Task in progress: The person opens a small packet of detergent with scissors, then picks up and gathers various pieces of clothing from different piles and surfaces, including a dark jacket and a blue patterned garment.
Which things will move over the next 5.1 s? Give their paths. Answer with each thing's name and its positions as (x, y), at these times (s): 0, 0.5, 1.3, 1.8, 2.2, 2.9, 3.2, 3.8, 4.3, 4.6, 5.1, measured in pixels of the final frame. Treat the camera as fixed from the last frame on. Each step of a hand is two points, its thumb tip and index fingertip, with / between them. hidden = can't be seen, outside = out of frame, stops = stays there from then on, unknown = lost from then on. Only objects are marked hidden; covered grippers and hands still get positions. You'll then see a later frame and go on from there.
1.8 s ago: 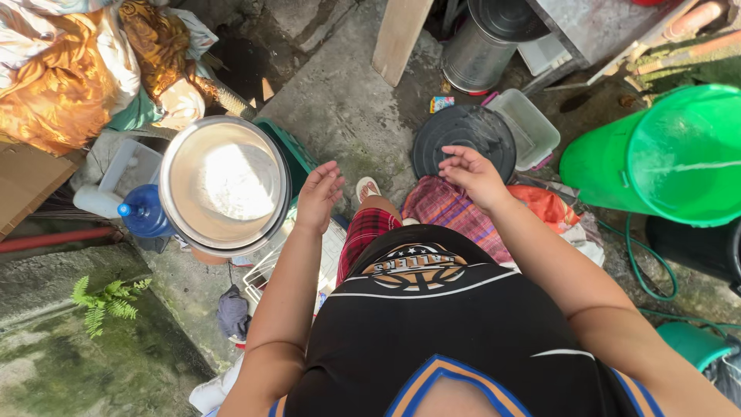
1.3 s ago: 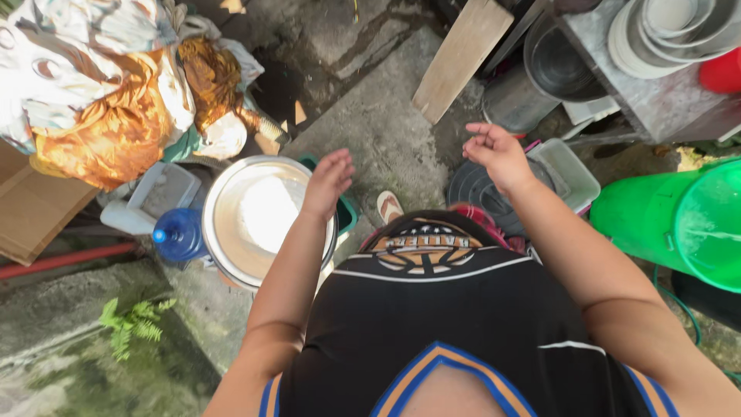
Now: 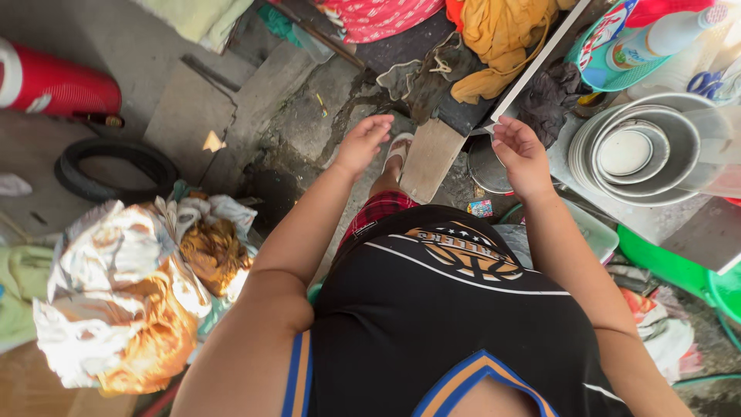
dark olive cloth: (431, 75) (444, 80) (440, 100) (463, 107) (449, 111) (458, 89) (489, 93) (479, 115) (511, 109) (528, 122) (454, 160)
mustard yellow garment: (500, 41) (500, 41) (500, 41) (500, 41) (491, 58) (499, 38) (516, 56) (507, 70) (545, 59) (561, 86) (486, 66)
bright orange cloth: (454, 12) (454, 12) (454, 12) (454, 12) (454, 12) (466, 10) (473, 40) (466, 58) outside (480, 39) (438, 82)
left hand: (384, 129)/(390, 123) (424, 91)/(432, 94) (433, 72)/(434, 62) (427, 64)/(437, 53) (481, 13)/(467, 24) (463, 58)/(468, 46) (440, 58)/(439, 46) (468, 41)/(473, 45) outside (442, 10)/(469, 13) (457, 57)/(473, 63)
right hand: (493, 144)/(498, 120) (460, 85)/(472, 70) (432, 92)/(442, 88) (482, 94)/(477, 100) (457, 106)/(481, 93) (484, 45)/(509, 39) (530, 68)/(528, 69) (517, 92)/(517, 85) (569, 83)/(574, 67) (594, 89)/(601, 72) (484, 131)/(484, 121)

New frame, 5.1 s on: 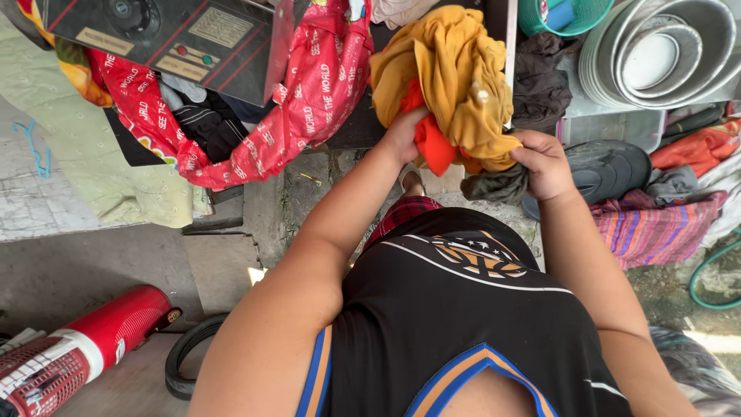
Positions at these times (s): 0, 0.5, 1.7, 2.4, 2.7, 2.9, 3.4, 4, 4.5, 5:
dark olive cloth: (498, 185) (572, 257) (634, 299) (522, 197) (479, 155) (470, 129) (466, 119) (472, 124) stops
mustard yellow garment: (454, 79) (539, 159) (596, 238) (479, 192) (448, 163) (450, 149) (446, 142) (447, 162) (457, 172) (455, 169)
bright orange cloth: (431, 133) (500, 213) (445, 191) (509, 117) (483, 56) (486, 24) (472, 15) (461, 45) (465, 60) (466, 57)
black toy drone: hidden hidden hidden hidden hidden hidden hidden (389, 4) (349, 45) (354, 22)
left hand: (432, 102)/(445, 91) (489, 200)/(492, 168) (455, 187)/(454, 164) (454, 74)/(452, 70) (437, 4)/outside outside unknown
right hand: (515, 153)/(506, 142) (617, 221)/(597, 209) (649, 264)/(672, 222) (510, 150)/(523, 126) (473, 102)/(495, 80) (469, 84)/(488, 58) (465, 83)/(465, 56) (465, 78)/(472, 52) stops

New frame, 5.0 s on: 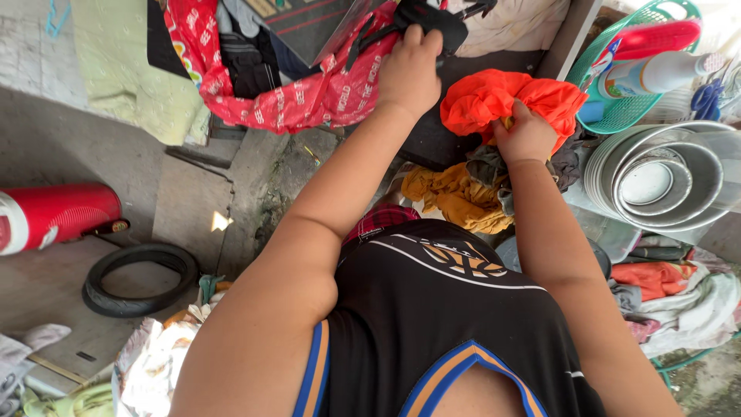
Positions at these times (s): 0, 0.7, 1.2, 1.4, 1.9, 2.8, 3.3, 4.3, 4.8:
dark olive cloth: (486, 168) (489, 170) (485, 161) (483, 163) (487, 160) (493, 191) (489, 194) stops
mustard yellow garment: (454, 197) (456, 197) (462, 181) (461, 182) (466, 177) (456, 186) (452, 190) stops
bright orange cloth: (509, 102) (514, 102) (527, 98) (522, 104) (524, 103) (528, 135) (525, 138) (530, 145) (527, 145)
beige garment: (515, 25) (515, 25) (515, 25) (510, 16) (513, 26) (485, 72) (493, 77) (513, 100) (488, 110)
crumpled off-white cloth: hidden hidden hidden hidden hidden hidden hidden (458, 93) (448, 120)
left hand: (430, 76)/(435, 52) (459, 119)/(458, 113) (466, 62)/(453, 33) (462, 61)/(449, 36) (466, 30)/(474, 39) (453, 141)/(437, 142) (470, 73)/(453, 28) (501, 127)/(507, 111) (440, 111)/(440, 82)
right hand: (495, 121)/(514, 101) (502, 126)/(518, 105) (512, 128)/(530, 110) (510, 134)/(525, 113) (511, 132)/(525, 112) (532, 160)/(542, 152) stops

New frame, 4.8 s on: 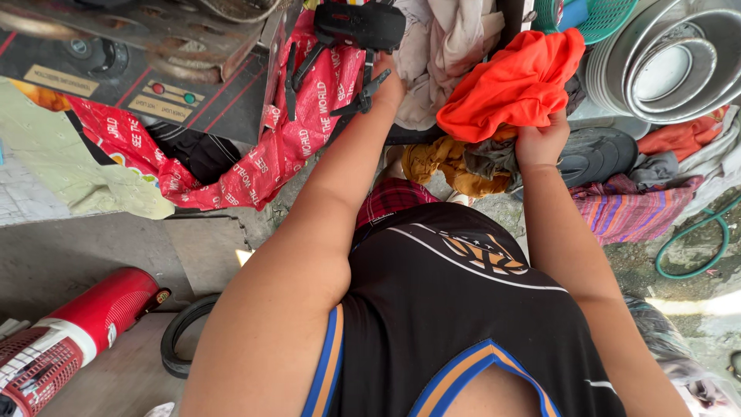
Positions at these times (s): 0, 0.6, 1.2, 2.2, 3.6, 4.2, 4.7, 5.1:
dark olive cloth: (491, 158) (492, 161) (492, 158) (542, 238) hidden hidden hidden hidden
mustard yellow garment: (449, 168) (447, 169) (447, 170) (490, 242) (496, 240) (494, 238) (491, 228) (531, 281)
bright orange cloth: (512, 86) (513, 88) (512, 81) (559, 177) (642, 181) (643, 179) (647, 172) (645, 201)
crumpled off-white cloth: (415, 81) (409, 98) (389, 106) (400, 205) (569, 207) (566, 204) (567, 194) (574, 252)
white garment: hidden hidden hidden hidden (452, 221) (441, 242) (462, 232) (556, 210)
left hand: (403, 77)/(390, 46) (414, 99)/(388, 69) (382, 140)/(382, 131) (395, 239)/(378, 215) (398, 218)/(424, 197) (432, 232)/(426, 206) (452, 211)/(443, 192) (610, 259)/(639, 234)
right hand: (520, 106)/(535, 89) (520, 107)/(535, 90) (520, 103)/(536, 85) (579, 202)/(595, 183) (646, 214)/(626, 185) (643, 210)/(622, 186) (637, 201)/(620, 185) (640, 232)/(631, 195)

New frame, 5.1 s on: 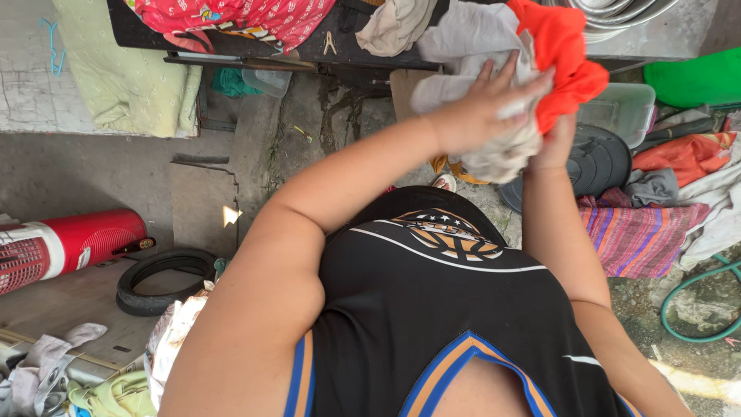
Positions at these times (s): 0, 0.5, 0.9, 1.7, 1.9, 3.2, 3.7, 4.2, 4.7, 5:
mustard yellow garment: (457, 171) (426, 111) (430, 108) (384, 42) (381, 46) (401, 83) (412, 99) (415, 101) (409, 96) (408, 97)
bright orange cloth: (565, 60) (577, 57) (591, 54) (528, 2) outside (535, 6) (539, 19) (535, 18) stops
beige garment: (394, 25) (394, 25) outside outside outside (402, 8) stops
crumpled off-white cloth: (507, 151) (491, 149) (510, 145) (450, 81) (447, 72) (472, 91) (475, 99) stops
white garment: (472, 58) (488, 53) (500, 66) (466, 15) (463, 10) (469, 27) (471, 36) stops
orange mesh pouch with black trim: outside outside outside outside outside (328, 30) outside outside (298, 26) (303, 14)
left hand: (523, 114)/(545, 68) (534, 96)/(568, 47) (382, 24)/(382, 24) outside outside (303, 53)/(309, 47) (319, 28)/(313, 12) (291, 4)/outside (285, 22)/(302, 22) (272, 7)/(300, 6)
right hand: (560, 94)/(556, 64) (530, 100)/(556, 71) (565, 105)/(567, 85) (502, 25)/(517, 1) (496, 11)/outside (517, 35)/(505, 11) (520, 49)/(506, 28) (513, 50)/(513, 26) (509, 47)/(506, 21) (512, 46)/(504, 24)

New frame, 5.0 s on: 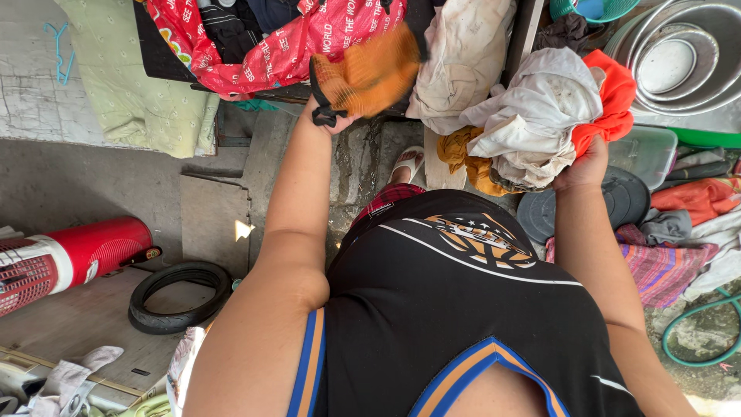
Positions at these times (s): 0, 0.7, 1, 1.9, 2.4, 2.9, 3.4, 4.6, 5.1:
mustard yellow garment: (465, 158) (466, 155) (467, 155) (466, 155) (464, 153) (456, 144) (448, 136) (447, 125) (445, 122)
bright orange cloth: (609, 102) (609, 95) (609, 94) (609, 93) (609, 95) (604, 93) (597, 92) (592, 106) (590, 116)
crumpled off-white cloth: (533, 167) (535, 163) (533, 163) (535, 162) (535, 165) (527, 164) (516, 157) (503, 162) (500, 163)
orange mesh pouch with black trim: (368, 74) (381, 61) (359, 90) (389, 71) (394, 63) (387, 77) (398, 89) hidden (404, 54)
left hand: (332, 61)/(360, 60) (338, 69)/(366, 69) (341, 52)/(368, 47) (363, 69)/(386, 65) (388, 82)/(376, 79) (346, 91)/(355, 94) (395, 101)/(382, 80) (446, 10)/(440, 3) (472, 61)/(438, 44)
right hand: (584, 127)/(575, 101) (583, 122)/(573, 95) (582, 125)/(577, 95) (586, 122)/(572, 97) (584, 123)/(573, 98) (580, 125)/(566, 103) (571, 121)/(561, 97) (558, 135)/(561, 113) (553, 142)/(563, 121)

